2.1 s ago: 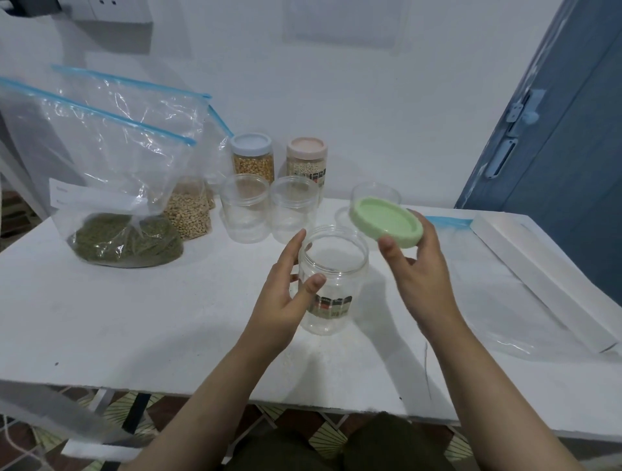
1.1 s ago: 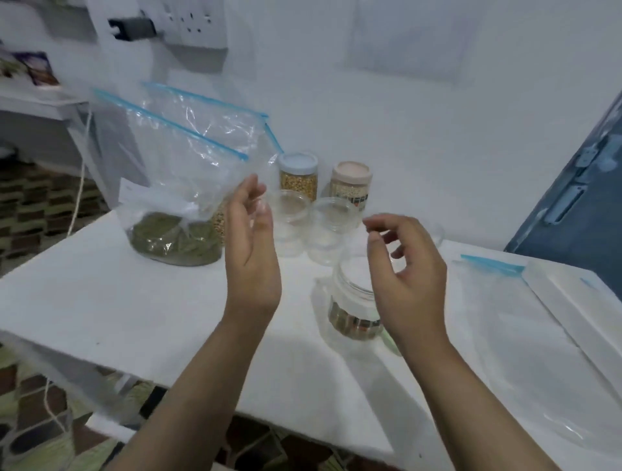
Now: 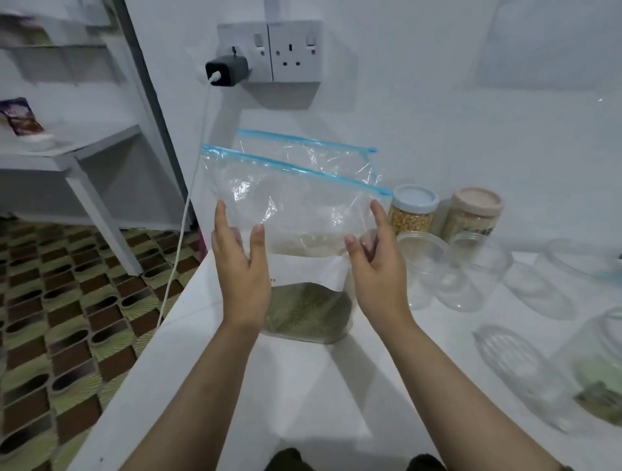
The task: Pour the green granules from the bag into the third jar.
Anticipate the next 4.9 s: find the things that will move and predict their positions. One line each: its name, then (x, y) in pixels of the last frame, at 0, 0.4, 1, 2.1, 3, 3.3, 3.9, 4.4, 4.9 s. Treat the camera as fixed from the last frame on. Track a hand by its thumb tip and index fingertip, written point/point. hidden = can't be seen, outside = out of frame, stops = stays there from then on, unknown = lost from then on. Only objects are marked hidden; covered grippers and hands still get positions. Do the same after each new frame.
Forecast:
zip bag of green granules: (299, 251) (387, 299) (504, 380) (590, 460) (544, 408) (533, 400) (583, 433) (539, 389) (511, 347)
left hand: (258, 224)/(220, 200) (334, 258)/(287, 226) (436, 340)/(375, 295) outside (454, 268)/(462, 267) (422, 233)/(428, 231) (489, 239)/(513, 231) (446, 357)/(442, 303) (374, 303)/(385, 258)
right hand: (352, 236)/(376, 202) (451, 262)/(484, 214) (614, 322)/outside outside outside outside (543, 303)/(523, 242) (521, 258)/(499, 212) (527, 195)/(516, 130)

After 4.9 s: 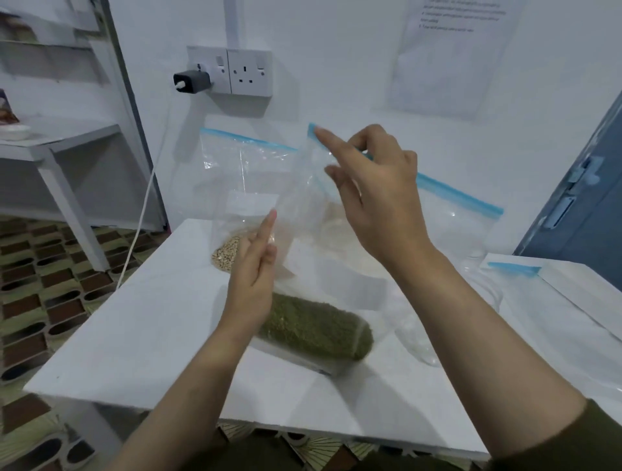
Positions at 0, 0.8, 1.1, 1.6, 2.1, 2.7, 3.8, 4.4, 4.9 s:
zip bag of green granules: (340, 260) (286, 286) (286, 277) (291, 281) (292, 287) (294, 287) (356, 208) (398, 196) (404, 194)
left hand: (272, 244)/(276, 210) (231, 261)/(225, 226) (231, 234)/(234, 207) (220, 246)/(229, 242) (225, 255)/(192, 256) (226, 259)/(206, 250) (273, 135)/(242, 122) (321, 95)/(284, 81) (332, 88)/(294, 76)
right hand: (340, 165)/(326, 127) (329, 218)/(328, 188) (349, 216)/(348, 189) (357, 234)/(345, 211) (354, 240)/(344, 213) (359, 242)/(350, 217) (461, 144)/(488, 99) (517, 146)/(542, 113) (515, 154)/(542, 123)

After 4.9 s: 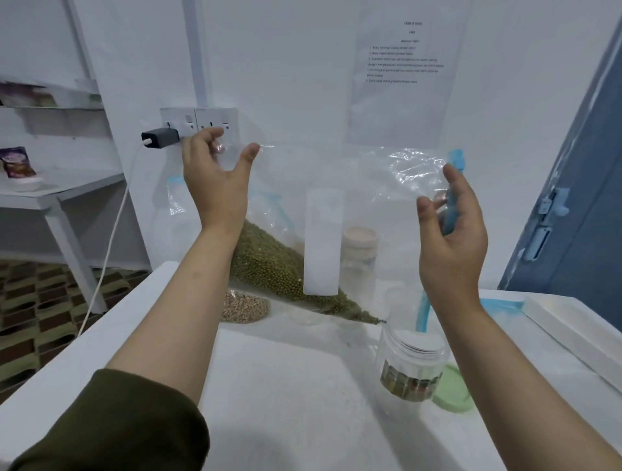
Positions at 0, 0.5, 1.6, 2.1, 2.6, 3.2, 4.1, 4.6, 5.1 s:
zip bag of green granules: (330, 238) (343, 222) (352, 220) (353, 218) (353, 216) (353, 215) (355, 218) stops
left hand: (256, 142)/(225, 133) (278, 109)/(248, 95) (295, 97)/(266, 83) (301, 96)/(273, 84) (304, 92)/(275, 79) (307, 86)/(278, 74) (308, 89)/(277, 79) (309, 90)/(278, 82) (313, 89)/(283, 79)
right hand: (426, 197)/(447, 167) (453, 195)/(481, 165) (457, 201)/(487, 173) (455, 203)/(485, 175) (456, 203)/(491, 175) (456, 201)/(491, 175) (453, 204)/(490, 177) (454, 204)/(492, 178) (458, 204)/(495, 180)

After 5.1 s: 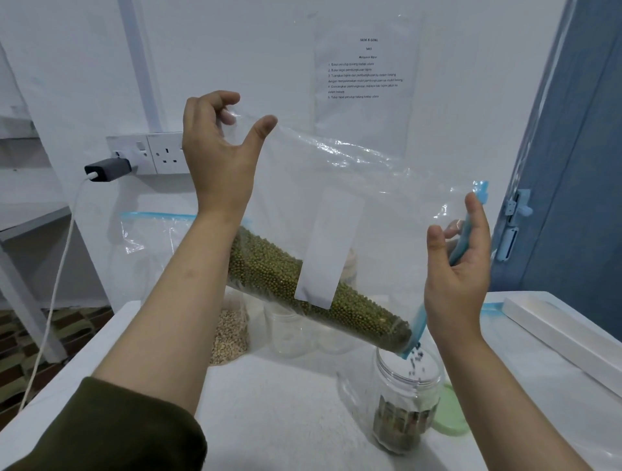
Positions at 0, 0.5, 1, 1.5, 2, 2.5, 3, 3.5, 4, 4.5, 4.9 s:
left hand: (272, 114)/(238, 104) (273, 109)/(240, 101) (273, 107)/(239, 99) (272, 108)/(238, 98) (273, 109)/(238, 99) (271, 110)/(237, 100) (275, 108)/(240, 98) (276, 106)/(241, 97) (279, 105)/(243, 95) (279, 103)/(243, 93) (274, 104)/(238, 94)

